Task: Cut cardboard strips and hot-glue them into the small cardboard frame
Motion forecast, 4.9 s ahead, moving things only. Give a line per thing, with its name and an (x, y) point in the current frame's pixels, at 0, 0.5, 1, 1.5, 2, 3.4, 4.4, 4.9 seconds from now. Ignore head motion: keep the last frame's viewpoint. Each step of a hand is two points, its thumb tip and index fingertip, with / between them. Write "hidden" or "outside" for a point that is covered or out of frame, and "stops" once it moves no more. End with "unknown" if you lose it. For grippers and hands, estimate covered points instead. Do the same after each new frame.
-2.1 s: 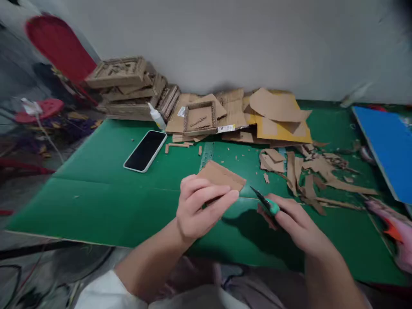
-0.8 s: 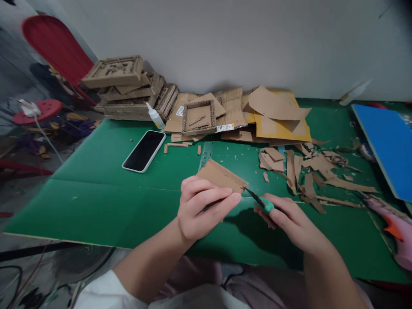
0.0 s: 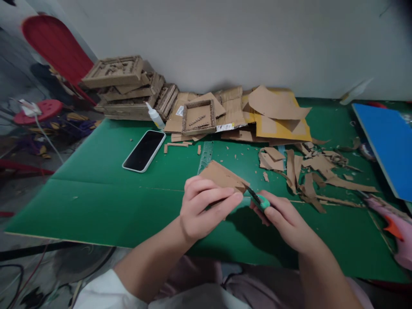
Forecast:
green and black utility knife: (265, 203) (263, 203) (264, 204) (266, 206) (266, 205) (268, 197) (254, 198) (252, 197)
left hand: (232, 196)/(240, 199) (230, 192)/(237, 194) (232, 193)/(238, 199) (236, 198)/(240, 200) (237, 199)/(244, 199) (231, 183)/(227, 162) (229, 187)/(225, 164) (228, 187)/(223, 165)
right hand: (260, 207)/(257, 214) (258, 207)/(259, 215) (260, 209)/(258, 216) (263, 210)/(260, 219) (262, 208)/(259, 217) (251, 198)/(252, 194) (246, 199)/(244, 201) (242, 197)/(247, 206)

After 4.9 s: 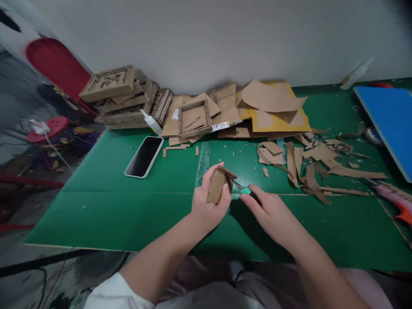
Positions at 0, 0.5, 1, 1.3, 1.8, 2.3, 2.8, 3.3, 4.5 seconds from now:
small flat cardboard piece: (220, 184) (216, 184) (220, 186) (216, 185) (210, 182) (204, 181) (216, 188) (217, 188) (224, 185)
green and black utility knife: (251, 194) (252, 196) (250, 194) (250, 195) (252, 196) (259, 199) (255, 198) (253, 195) (257, 199)
left hand: (226, 186)/(218, 164) (223, 184)/(213, 164) (226, 188)/(219, 167) (223, 185)/(213, 164) (215, 179)/(202, 162) (209, 177)/(196, 162) (222, 187)/(212, 166) (221, 186)/(210, 167) (229, 188)/(222, 159)
right hand: (240, 195)/(247, 203) (240, 196)/(252, 205) (241, 197)/(246, 198) (240, 198)/(247, 201) (243, 197)/(253, 202) (248, 201)/(259, 208) (244, 200)/(254, 206) (244, 196)/(253, 201) (248, 199)/(254, 208)

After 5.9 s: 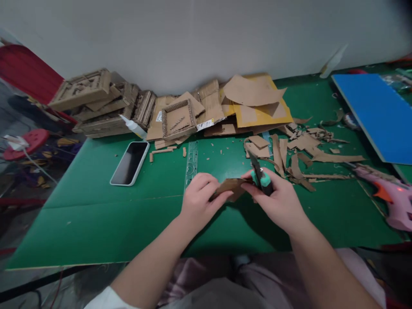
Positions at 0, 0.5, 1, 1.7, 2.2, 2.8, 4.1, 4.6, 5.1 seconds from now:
small flat cardboard piece: (232, 188) (226, 181) (219, 173) (227, 174) (227, 175) (227, 177) (221, 173) (225, 175) (230, 185)
green and black utility knife: (263, 178) (265, 177) (258, 195) (258, 192) (259, 191) (267, 189) (289, 177) (275, 193) (268, 196)
left hand: (229, 192)/(223, 192) (214, 186)/(222, 178) (211, 183)/(215, 170) (216, 186)/(220, 175) (216, 186)/(221, 175) (219, 185)/(224, 177) (214, 182)/(212, 192) (216, 179)/(213, 190) (226, 190)/(226, 188)
right hand: (243, 183)/(244, 180) (247, 176)/(248, 175) (249, 196)/(249, 187) (249, 193)/(251, 183) (251, 191)/(252, 182) (257, 193)/(257, 182) (277, 177)/(277, 172) (267, 193)/(267, 199) (260, 197)/(265, 203)

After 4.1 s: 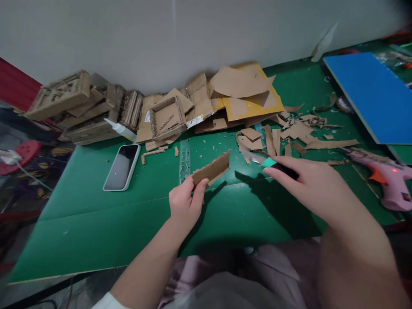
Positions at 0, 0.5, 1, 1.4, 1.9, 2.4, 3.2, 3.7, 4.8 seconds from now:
small flat cardboard piece: (211, 170) (216, 172) (223, 181) (228, 183) (228, 182) (229, 182) (231, 178) stops
green and black utility knife: (281, 168) (268, 186) (262, 189) (258, 190) (263, 192) (262, 189) (250, 182) (270, 181) (268, 181)
left hand: (205, 180)/(204, 190) (207, 177)/(205, 188) (219, 186)/(220, 184) (224, 189)/(230, 177) (223, 189)/(232, 178) (225, 183)/(223, 182) (228, 180)/(223, 182) (227, 180)/(222, 182) (226, 177)/(221, 180)
right hand: (268, 170)/(270, 164) (259, 186)/(261, 192) (253, 191)/(259, 196) (250, 194)/(258, 193) (268, 196)/(253, 184) (279, 195)/(255, 181) (248, 184)/(256, 179) (267, 184)/(274, 178) (263, 182)/(271, 177)

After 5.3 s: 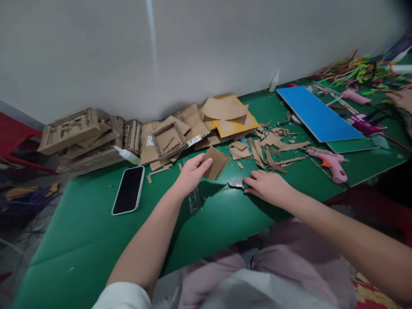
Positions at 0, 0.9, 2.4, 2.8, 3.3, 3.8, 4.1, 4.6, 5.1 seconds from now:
small flat cardboard piece: (214, 162) (207, 156) (211, 179) stops
green and black utility knife: (251, 185) (262, 190) stops
thin cardboard strip: (223, 169) (228, 174) (216, 169) (212, 165) (212, 169) (209, 165) (211, 163) stops
left hand: (213, 159)/(213, 164) (206, 153)/(209, 150) (216, 173)/(215, 169) (203, 154)/(200, 156) (217, 168)/(214, 168) (211, 158)/(208, 160) (217, 172)/(216, 164) (217, 171)/(214, 168) (218, 169)/(214, 164)
right hand: (246, 189)/(247, 183) (234, 164)/(233, 166) (216, 178)/(215, 175) (217, 173)/(219, 178) (211, 175)/(213, 180) stops

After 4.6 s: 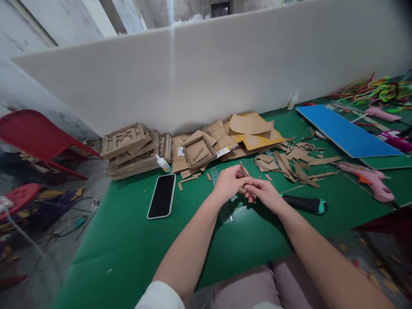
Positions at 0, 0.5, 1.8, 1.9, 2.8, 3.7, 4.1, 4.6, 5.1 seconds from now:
green and black utility knife: (299, 203) (299, 203) (299, 203) (299, 203) hidden (281, 189) (285, 188) stops
thin cardboard strip: (242, 173) (240, 171) (253, 175) (253, 175) hidden hidden hidden hidden hidden
small square cardboard frame: (199, 152) (199, 152) (197, 146) (195, 144) (229, 208) (241, 210) stops
clear plastic ruler: (225, 209) (225, 209) (221, 196) (219, 195) (197, 190) stops
short corrugated cardboard strip: (198, 154) (198, 154) (198, 154) (198, 154) (198, 154) (238, 210) (235, 201) (231, 185) (231, 186)
left hand: (251, 180)/(248, 177) (254, 178)/(247, 174) (194, 163)/(192, 160) (194, 160)/(192, 157) (217, 241)/(219, 235) (239, 218)/(232, 214) (234, 202)/(231, 203) (226, 190)/(225, 189) (229, 191)/(228, 190)
right hand: (243, 185)/(243, 190) (245, 183)/(244, 189) (228, 231)/(221, 205) (222, 233)/(217, 208) (237, 176)/(234, 168) (283, 192)/(279, 182) (319, 186)/(313, 177) (379, 183)/(382, 191) unknown

